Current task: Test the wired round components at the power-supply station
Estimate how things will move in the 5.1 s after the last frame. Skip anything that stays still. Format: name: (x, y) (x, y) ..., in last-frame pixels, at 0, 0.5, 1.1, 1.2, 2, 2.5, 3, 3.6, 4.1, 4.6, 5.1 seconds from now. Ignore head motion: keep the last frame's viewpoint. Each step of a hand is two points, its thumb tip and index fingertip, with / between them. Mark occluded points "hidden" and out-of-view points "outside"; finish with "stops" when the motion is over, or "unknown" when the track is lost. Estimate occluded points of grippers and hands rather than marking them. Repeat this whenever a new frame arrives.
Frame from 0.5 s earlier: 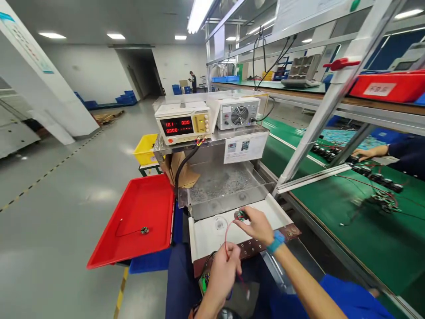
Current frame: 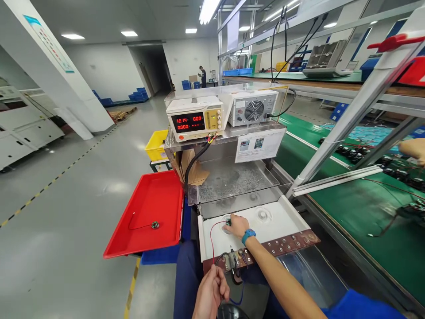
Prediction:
left hand: (215, 262)/(222, 277) (232, 250)/(242, 250) (238, 245)/(236, 245) (239, 243)/(237, 246) stops

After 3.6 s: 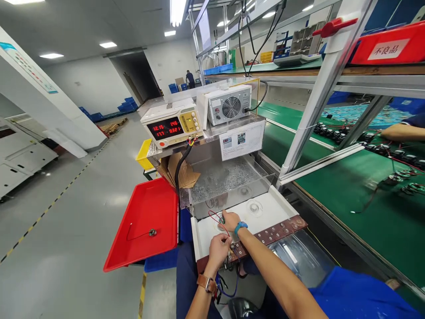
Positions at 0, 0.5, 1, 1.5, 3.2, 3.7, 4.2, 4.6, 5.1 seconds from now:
round component with red and black wire: (222, 219) (222, 218) (223, 218) (222, 219) (409, 195) (407, 191) (407, 191) hidden hidden
round component with red and black wire: hidden hidden hidden hidden hidden hidden outside (236, 212) (220, 215)
right hand: (219, 224)/(223, 215) (219, 224)/(223, 216) (220, 224)/(223, 216) (220, 224)/(222, 216) (397, 199)/(409, 196) unknown

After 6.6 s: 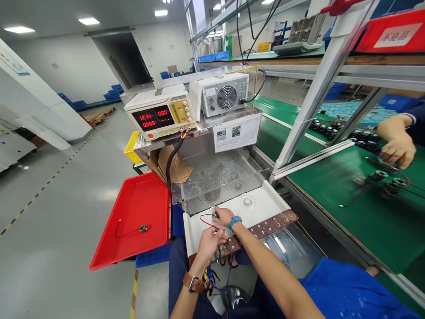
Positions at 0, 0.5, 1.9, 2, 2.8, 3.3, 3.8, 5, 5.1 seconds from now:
left hand: (224, 227)/(225, 229) (224, 230)/(222, 238) stops

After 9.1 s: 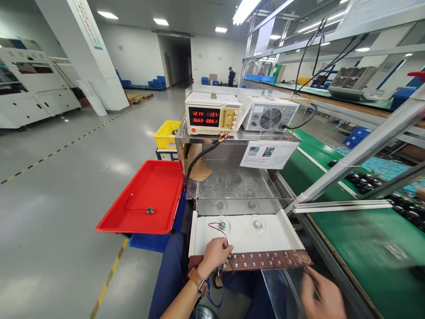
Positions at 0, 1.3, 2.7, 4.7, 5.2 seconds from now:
round component with red and black wire: (222, 226) (222, 224) (222, 225) hidden (279, 237)
left hand: (229, 246)/(228, 251) (231, 244)/(228, 250) (230, 245)/(228, 251) (249, 239)/(249, 237) unknown

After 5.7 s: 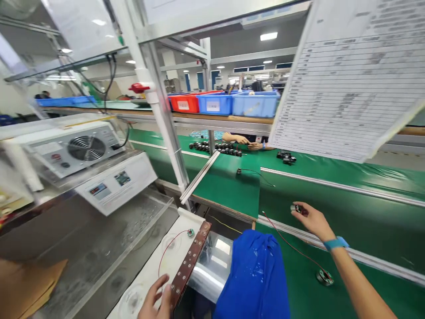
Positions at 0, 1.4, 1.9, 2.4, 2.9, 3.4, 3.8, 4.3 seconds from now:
round component with red and black wire: (296, 209) outside (118, 317) (122, 314) stops
left hand: (175, 279)/(173, 271) outside outside outside outside outside stops
right hand: (294, 212)/(293, 205) (130, 316)/(124, 306) outside/(130, 306) stops

